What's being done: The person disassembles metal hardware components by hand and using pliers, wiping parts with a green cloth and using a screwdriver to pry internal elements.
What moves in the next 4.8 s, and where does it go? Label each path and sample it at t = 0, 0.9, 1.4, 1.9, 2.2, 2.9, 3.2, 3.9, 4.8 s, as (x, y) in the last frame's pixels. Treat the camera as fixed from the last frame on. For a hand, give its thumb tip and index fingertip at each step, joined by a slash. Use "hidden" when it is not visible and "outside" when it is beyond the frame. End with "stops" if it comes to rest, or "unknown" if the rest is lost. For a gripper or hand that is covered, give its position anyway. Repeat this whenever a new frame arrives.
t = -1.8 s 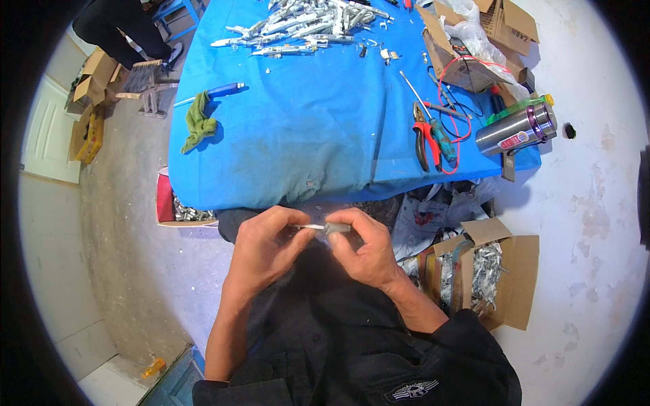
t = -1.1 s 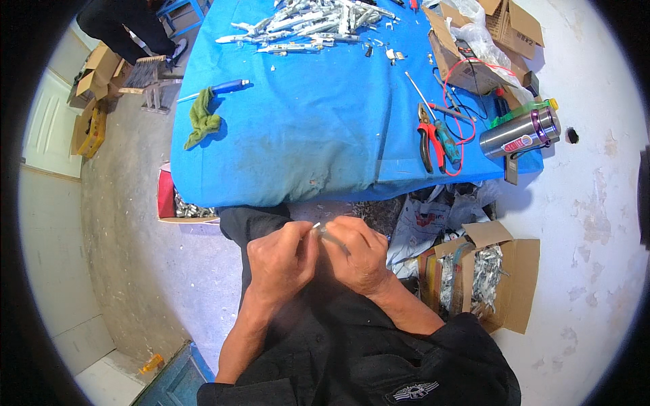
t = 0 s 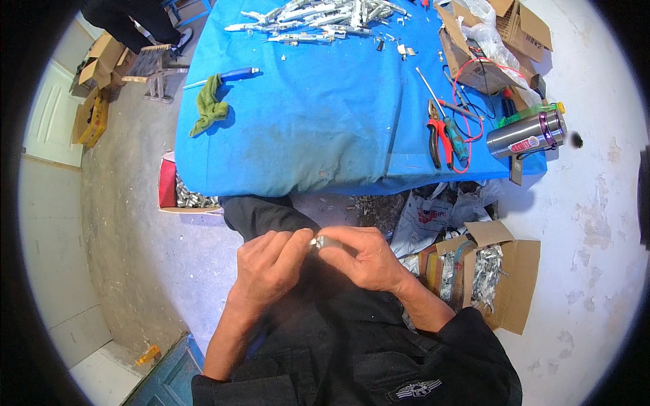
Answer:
small grey and white metal component: (327, 242) (331, 244) (315, 243) (320, 244) (317, 244) (314, 226) (323, 213) (330, 149) (344, 134)
left hand: (302, 245)/(307, 231) (307, 244)/(306, 237) (298, 239)/(298, 234) (304, 240)/(301, 236) (303, 244)/(301, 241) (305, 229)/(298, 225) (307, 213)/(301, 210) (298, 164)/(289, 154) (282, 157)/(279, 157)
right hand: (319, 254)/(317, 238) (321, 255)/(324, 240) (324, 236)/(316, 261) (327, 233)/(317, 263) (322, 242)/(318, 262) (320, 230)/(315, 222) (323, 223)/(317, 202) (346, 158)/(344, 139) (356, 150)/(356, 132)

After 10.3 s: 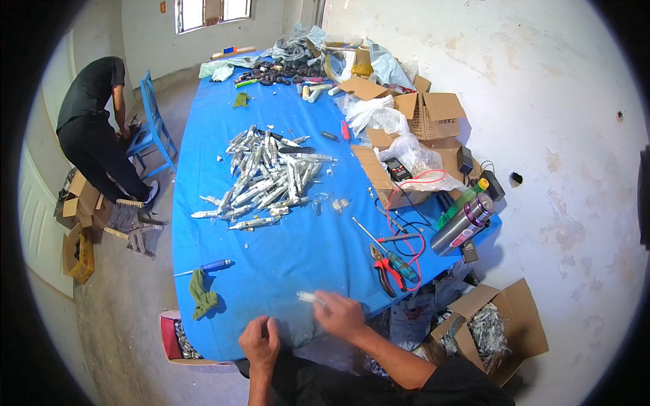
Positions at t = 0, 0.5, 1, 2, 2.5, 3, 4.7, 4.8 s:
left hand: (270, 320)/(266, 321) (270, 321)/(267, 321) (274, 321)/(270, 320) (276, 319)/(272, 319) (274, 318)/(271, 318) (278, 317)/(274, 317) (228, 314)/(223, 312) (221, 320)/(215, 318)

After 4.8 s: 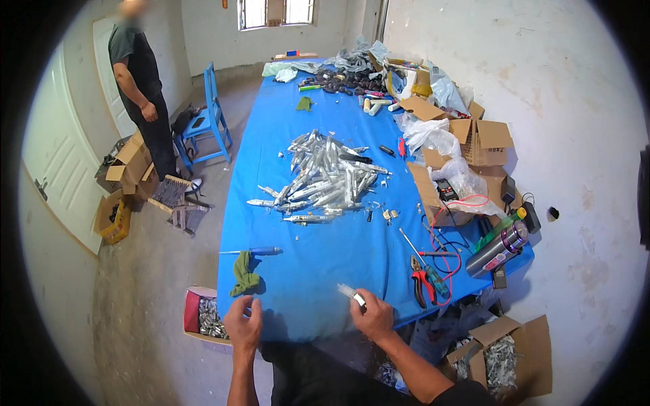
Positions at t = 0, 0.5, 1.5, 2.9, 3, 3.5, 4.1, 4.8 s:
small grey and white metal component: (352, 294) (353, 296) (353, 302) (354, 295) (354, 295) (363, 293) (412, 295) (373, 346)
green cloth: (244, 274) (244, 274) (348, 286) (269, 286) stops
blue-handled screwdriver: (255, 252) (255, 252) (255, 252) (269, 244) (283, 251) (289, 268) stops
red and black pliers: (420, 280) (420, 280) (420, 280) (420, 280) (420, 280) (420, 280) (420, 280) (331, 323)
left hand: (256, 301)/(250, 299) (246, 286)/(228, 277) (334, 303)/(338, 294) (262, 255)/(270, 242) (272, 260)/(280, 250) (298, 282)/(307, 271) (301, 335)/(301, 329) (337, 342)/(346, 337)
right hand: (354, 300)/(359, 291) (356, 301)/(360, 292) (349, 305)/(354, 295) (354, 302)/(359, 293) (354, 302)/(359, 293) (362, 300)/(369, 291) (411, 299)/(418, 296) (359, 353)/(357, 350)

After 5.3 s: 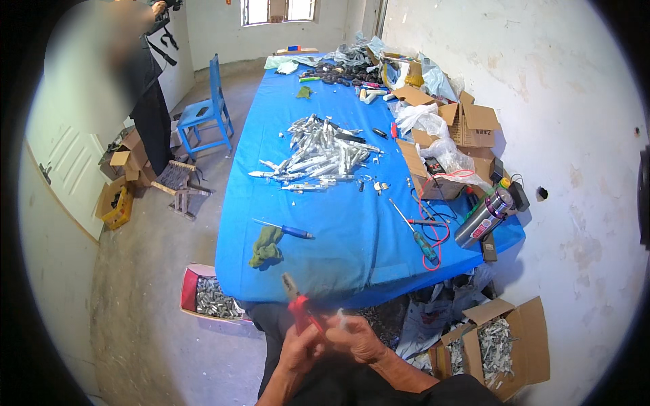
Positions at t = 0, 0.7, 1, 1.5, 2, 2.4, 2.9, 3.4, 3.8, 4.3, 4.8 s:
small grey and white metal component: (341, 320) (330, 311) (331, 306) (329, 306) (329, 309) (325, 312) (327, 310) (321, 306) (328, 308) (324, 305) (323, 302)
red and black pliers: (300, 306) (278, 314) (300, 331) (311, 330) (315, 331) (313, 337) (308, 326) (308, 331) (307, 322) (307, 328) (312, 327)
left hand: (314, 326)/(322, 323) (286, 331)/(288, 319) (304, 353)/(301, 332) (311, 352)/(304, 324) (316, 353)/(310, 329) (323, 359)/(317, 338) (305, 343)/(299, 324) (314, 346)/(307, 333) (302, 338)/(297, 322) (310, 344)/(305, 332) (312, 343)/(307, 329)
right hand: (326, 328)/(320, 330) (327, 323)/(321, 311) (333, 314)/(328, 302) (330, 313)/(330, 299) (332, 316)/(328, 302) (330, 319)/(323, 305) (327, 315)/(327, 302) (329, 316)/(320, 304) (326, 315)/(330, 299) (329, 316)/(324, 304) (330, 314)/(323, 305)

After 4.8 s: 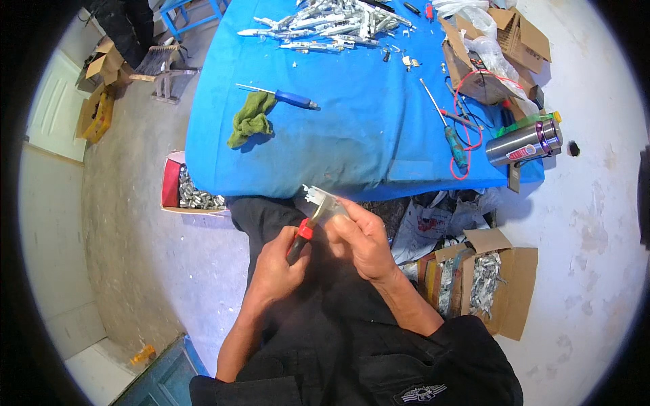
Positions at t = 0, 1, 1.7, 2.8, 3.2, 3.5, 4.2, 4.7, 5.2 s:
small grey and white metal component: (325, 201) (330, 203) (322, 207) (325, 205) (313, 208) (321, 207) (318, 206) (325, 204) (321, 208)
red and black pliers: (306, 230) (302, 227) (302, 237) (298, 223) (294, 236) (295, 227) (289, 238) (295, 253) (297, 252)
left hand: (304, 253)/(299, 234) (298, 248)/(294, 229) (305, 256)/(302, 241) (288, 239)/(282, 223) (298, 256)/(292, 243) (286, 245)/(278, 226) (287, 254)/(272, 220) (305, 276)/(298, 249) (308, 272)/(306, 255)
right hand: (333, 220)/(324, 204) (333, 224)/(337, 197) (331, 226)/(322, 203) (325, 223)/(335, 193) (321, 229)/(318, 205) (323, 226)/(331, 195) (327, 218)/(327, 194) (329, 215)/(334, 190) (323, 223)/(326, 199)

